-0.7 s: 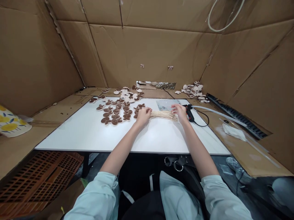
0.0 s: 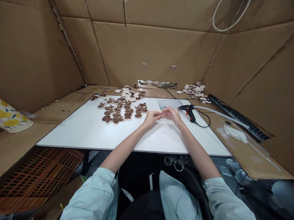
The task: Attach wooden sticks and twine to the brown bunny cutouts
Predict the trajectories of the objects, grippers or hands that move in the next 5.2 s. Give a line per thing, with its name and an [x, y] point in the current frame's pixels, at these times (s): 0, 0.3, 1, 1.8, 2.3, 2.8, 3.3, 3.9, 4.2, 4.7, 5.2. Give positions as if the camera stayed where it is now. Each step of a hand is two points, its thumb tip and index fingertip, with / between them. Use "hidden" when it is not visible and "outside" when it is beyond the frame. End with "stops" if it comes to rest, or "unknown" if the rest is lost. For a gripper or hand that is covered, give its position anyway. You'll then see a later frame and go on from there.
brown bunny cutout: [138, 115] [138, 115] [138, 115] [150, 108] [157, 119] [158, 122] stops
single cream twine strand: hidden hidden hidden hidden hidden hidden [179, 103] [158, 104] [145, 108] [158, 113] [160, 112]
left hand: [163, 116]/[164, 116] [160, 114]/[161, 118] [157, 111]/[159, 112] [153, 110]/[152, 102] [162, 123]/[160, 119] [159, 115]/[160, 111] [158, 111]/[159, 106] [152, 104]/[154, 107] [144, 101]/[148, 104] [162, 112]/[161, 114] [163, 113]/[162, 113]
right hand: [167, 104]/[163, 112] [167, 105]/[164, 111] [166, 109]/[165, 115] [165, 113]/[164, 112] [165, 112]/[164, 112] [165, 112]/[164, 112] [181, 103]/[178, 103] [163, 111]/[162, 108] [162, 114]/[160, 110] [164, 112]/[159, 108] [162, 112]/[160, 112]

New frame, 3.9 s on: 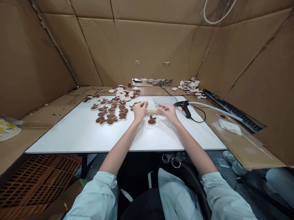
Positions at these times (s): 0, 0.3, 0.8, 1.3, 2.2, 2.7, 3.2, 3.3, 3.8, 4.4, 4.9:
single cream twine strand: [153, 103] [140, 107] [154, 111] [155, 110] [156, 111] [156, 111] [156, 109] [155, 109] [157, 110] [157, 112] [146, 106]
left hand: [147, 102]/[149, 105] [139, 100]/[143, 103] [157, 110]/[156, 112] [158, 111]/[157, 111] [159, 114]/[157, 112] [159, 114]/[159, 113] [155, 110]/[155, 108] [155, 110]/[155, 108] [158, 115]/[159, 110] [158, 116]/[160, 111] [149, 103]/[148, 100]
right hand: [158, 109]/[157, 106] [157, 112]/[156, 108] [159, 110]/[154, 106] [158, 111]/[155, 110] [158, 110]/[158, 109] [157, 110]/[158, 110] [156, 113]/[157, 111] [157, 113]/[157, 112] [158, 110]/[157, 109] [158, 109]/[158, 111] [165, 107]/[162, 109]

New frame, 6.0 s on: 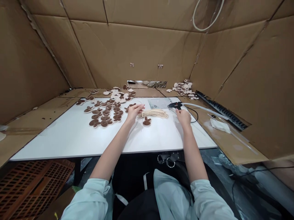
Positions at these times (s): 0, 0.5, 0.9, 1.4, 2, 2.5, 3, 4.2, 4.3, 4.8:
single cream twine strand: [142, 109] [142, 111] [144, 112] [148, 112] [149, 112] [148, 114] [149, 116] [150, 117] stops
left hand: [145, 105]/[144, 107] [146, 107]/[144, 108] [148, 108]/[146, 110] [150, 112]/[148, 112] [150, 113]/[150, 112] [150, 114]/[151, 113] [151, 116]/[152, 114] [152, 118]/[153, 115] [151, 118]/[153, 116] [152, 119]/[153, 119]
right hand: [176, 110]/[176, 114] [190, 113]/[189, 112] [181, 116]/[179, 116] [150, 110]/[145, 110] [149, 112]/[149, 112] [150, 112]/[151, 111] [150, 111]/[151, 110] [151, 112]/[150, 113] [151, 111]/[151, 114] [150, 114]/[151, 115]

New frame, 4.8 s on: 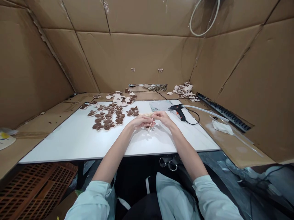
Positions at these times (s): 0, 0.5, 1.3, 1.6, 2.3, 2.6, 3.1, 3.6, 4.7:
single cream twine strand: [152, 122] [151, 119] [151, 116] stops
left hand: [153, 122]/[155, 122] [152, 119]/[152, 119] [153, 117]/[153, 116] [151, 115]/[150, 116] stops

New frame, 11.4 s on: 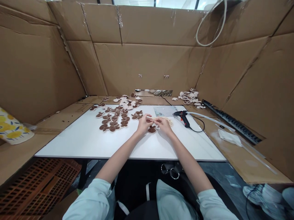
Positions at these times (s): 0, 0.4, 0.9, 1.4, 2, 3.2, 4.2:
left hand: [154, 123]/[151, 118] [154, 121]/[153, 122] [155, 121]/[156, 120] [155, 121]/[156, 121] [154, 123]/[154, 124] [154, 123]/[154, 119] [153, 120]/[153, 123]

